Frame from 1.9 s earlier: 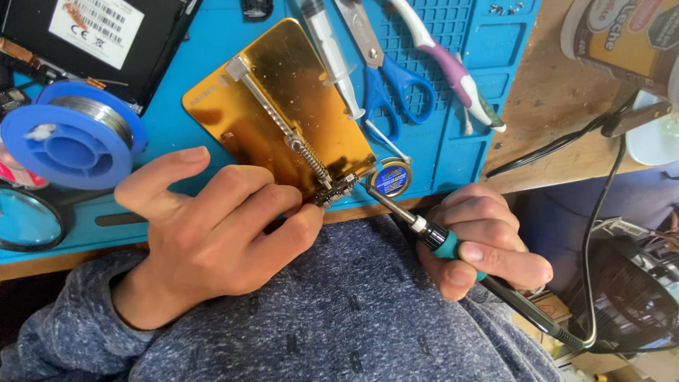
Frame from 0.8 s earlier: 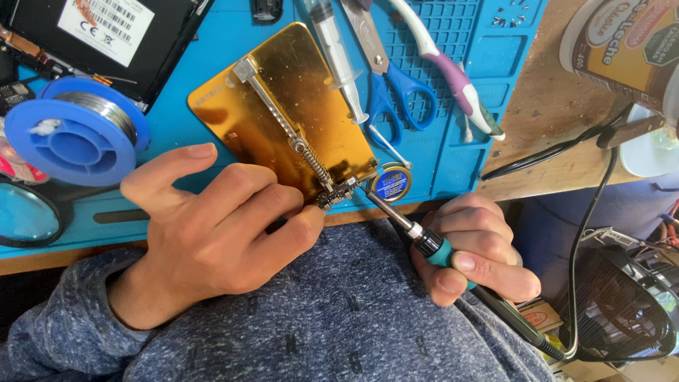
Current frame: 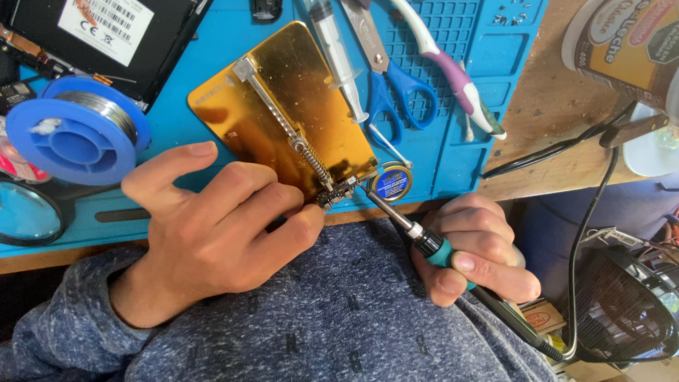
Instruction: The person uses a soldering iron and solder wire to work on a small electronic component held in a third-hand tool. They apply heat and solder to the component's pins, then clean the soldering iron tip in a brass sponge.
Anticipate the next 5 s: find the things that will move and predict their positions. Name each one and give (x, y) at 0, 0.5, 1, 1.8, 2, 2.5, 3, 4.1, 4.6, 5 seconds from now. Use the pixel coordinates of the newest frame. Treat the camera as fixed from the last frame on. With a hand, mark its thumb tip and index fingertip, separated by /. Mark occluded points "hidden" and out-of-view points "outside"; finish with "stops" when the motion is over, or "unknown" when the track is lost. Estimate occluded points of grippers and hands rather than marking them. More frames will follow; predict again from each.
soldering iron with teal grip: (451, 259) (453, 259) (453, 259) (487, 235) (474, 214) (458, 210) stops
gold clamp holder with small circuit board: (283, 117) (283, 117) (283, 117) (265, 126) (256, 135) stops
left hand: (310, 189)/(300, 228) (309, 189)/(299, 228) (307, 188)/(299, 228) (280, 203)/(285, 235) (243, 216)/(254, 249) (239, 215)/(247, 240) (244, 213)/(236, 243) (240, 210)/(233, 243) stops
right hand: (460, 284)/(473, 265) (464, 282)/(477, 264) (466, 283)/(478, 263) (509, 261)/(499, 222) (494, 233)/(474, 197) (462, 218)/(456, 191) (456, 215)/(454, 190) (452, 216)/(453, 191) stops

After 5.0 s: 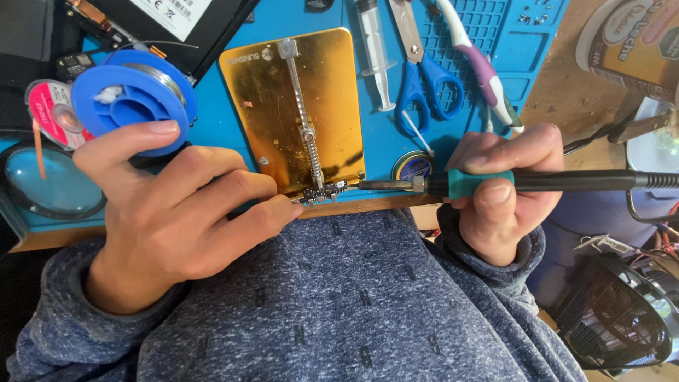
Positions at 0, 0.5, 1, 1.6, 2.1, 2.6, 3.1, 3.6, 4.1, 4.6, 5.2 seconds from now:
soldering iron with teal grip: (492, 183) (496, 193) (498, 192) (498, 190) (501, 185) (509, 185) (556, 187) stops
black curved tweezers: (186, 196) (186, 196) (186, 196) (305, 243) (318, 228) (327, 209) (352, 206) (368, 205) stops
left hand: (286, 179)/(278, 215) (212, 313)/(161, 293) (213, 178)/(195, 195) (292, 241)/(293, 216) (309, 224)/(311, 195) (315, 211)/(323, 180) (337, 206)/(337, 186) (355, 211)/(352, 186) stops
right hand: (494, 183)/(485, 168) (496, 198)/(484, 172) (495, 195)/(483, 172) (496, 196)/(482, 170) (501, 193)/(484, 164) (517, 192)/(491, 164) (606, 193)/(549, 166) (604, 190)/(551, 163) (602, 194)/(547, 163) stops

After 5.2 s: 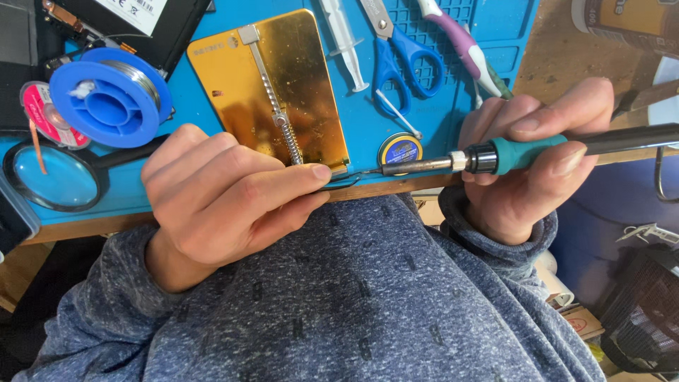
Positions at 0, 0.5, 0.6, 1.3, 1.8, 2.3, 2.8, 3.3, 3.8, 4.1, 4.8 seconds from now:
soldering iron with teal grip: (528, 152) (525, 152) (525, 153) (526, 154) (525, 153) (535, 154) (505, 177) (505, 169) (520, 162) (515, 161) (487, 195)
black curved tweezers: (331, 183) (332, 181) (332, 181) (327, 184) (328, 181) (307, 178) (292, 206) (288, 204) (262, 184) (268, 183) (250, 183)
left hand: (325, 194)/(321, 170) (326, 189)/(322, 170) (325, 190)/(322, 170) (323, 191)/(321, 168) (320, 186)/(319, 170) (319, 180)/(308, 162) (304, 223)/(309, 187) (301, 221)/(305, 179) (279, 186)/(268, 161) (285, 182)/(275, 164) (274, 189)/(256, 140)
right hand: (571, 155)/(524, 131) (564, 159)/(523, 131) (564, 160)/(523, 131) (566, 156)/(523, 130) (566, 154)/(523, 132) (583, 155)/(539, 132) (501, 218)/(518, 183) (500, 208)/(517, 171) (581, 204)/(522, 167) (557, 187)/(535, 150) (494, 209)/(510, 184)

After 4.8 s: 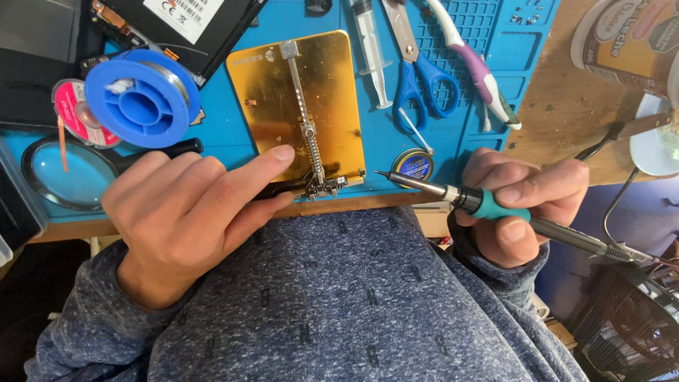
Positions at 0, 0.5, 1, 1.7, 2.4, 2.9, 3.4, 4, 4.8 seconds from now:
soldering iron with teal grip: (499, 209) (496, 210) (502, 210) (509, 207) (510, 206) (508, 207) (506, 213) (507, 224) (489, 239)
black curved tweezers: (274, 189) (279, 172) (286, 166) (295, 142) (275, 121) (269, 120) stops
left hand: (295, 196)/(281, 148) (267, 192)/(266, 171) (268, 181)/(277, 183) (287, 156)/(267, 170) (256, 127)/(248, 158) (267, 184)/(267, 198) (228, 258)/(209, 238) (218, 315)/(176, 281) (169, 303)/(173, 267)
right hand: (507, 222)/(519, 200) (505, 223)/(517, 201) (510, 222)/(520, 200) (519, 221)/(529, 197) (518, 219)/(529, 195) (514, 218)/(526, 195) (513, 224)/(519, 191) (517, 236)/(516, 205) (525, 266)/(498, 235)

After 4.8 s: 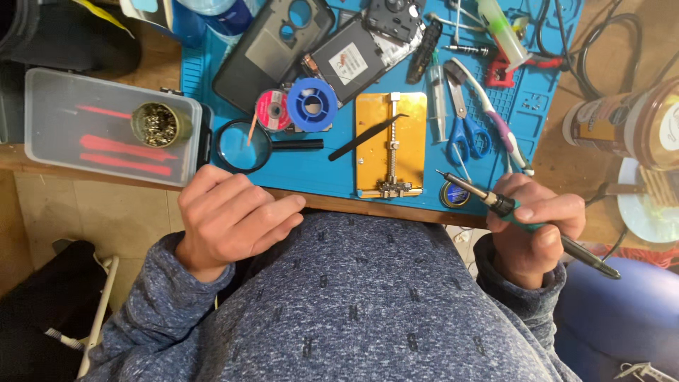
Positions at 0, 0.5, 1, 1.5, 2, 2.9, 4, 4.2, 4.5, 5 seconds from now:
soldering iron with teal grip: (520, 216) (523, 224) (522, 221) (520, 215) (517, 211) (485, 223) (445, 228) (449, 231) stops
round tin of brass sponge: (160, 124) (160, 124) (160, 124) (283, 134) (285, 133) (374, 192) (377, 191) (373, 188) stops
left hand: (301, 215)/(300, 200) (301, 222)/(293, 210) (208, 161)/(122, 123) (259, 128)/(196, 93) (270, 140)/(296, 119) (385, 215)/(372, 170) (380, 211)/(372, 169) (374, 211)/(364, 166) (375, 210)/(361, 163) (378, 216)/(363, 166)
right hand: (548, 228)/(526, 218) (538, 232)/(525, 219) (521, 230)/(530, 214) (514, 225)/(526, 208) (513, 219)/(523, 202) (473, 234)/(476, 209) (410, 233)/(422, 207) (419, 227)/(425, 212) (427, 221)/(420, 211) (426, 236)/(430, 214)

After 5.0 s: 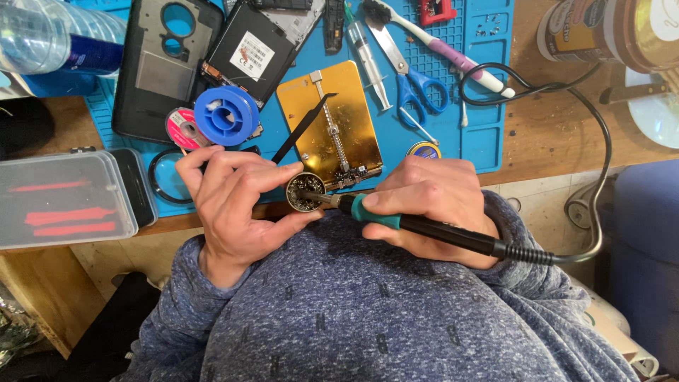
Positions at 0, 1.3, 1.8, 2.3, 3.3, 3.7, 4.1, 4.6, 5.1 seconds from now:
soldering iron with teal grip: (398, 219) (404, 219) (398, 219) (397, 223) (399, 228) (399, 222) (420, 220) (409, 217) (422, 222)
left hand: (323, 217)/(295, 167) (322, 218)/(301, 167) (322, 221)/(303, 168) (327, 217)/(306, 168) (328, 215)/(305, 168) (321, 217)/(305, 168) (328, 211)/(302, 171) (321, 202)/(299, 162) (299, 224)/(302, 165)
right hand: (368, 232)/(368, 206) (375, 231)/(375, 206) (367, 233)/(360, 212) (365, 231)/(363, 213) (364, 228)/(364, 207) (366, 223)/(366, 202) (389, 226)/(388, 202) (378, 226)/(375, 204) (388, 232)/(384, 203)

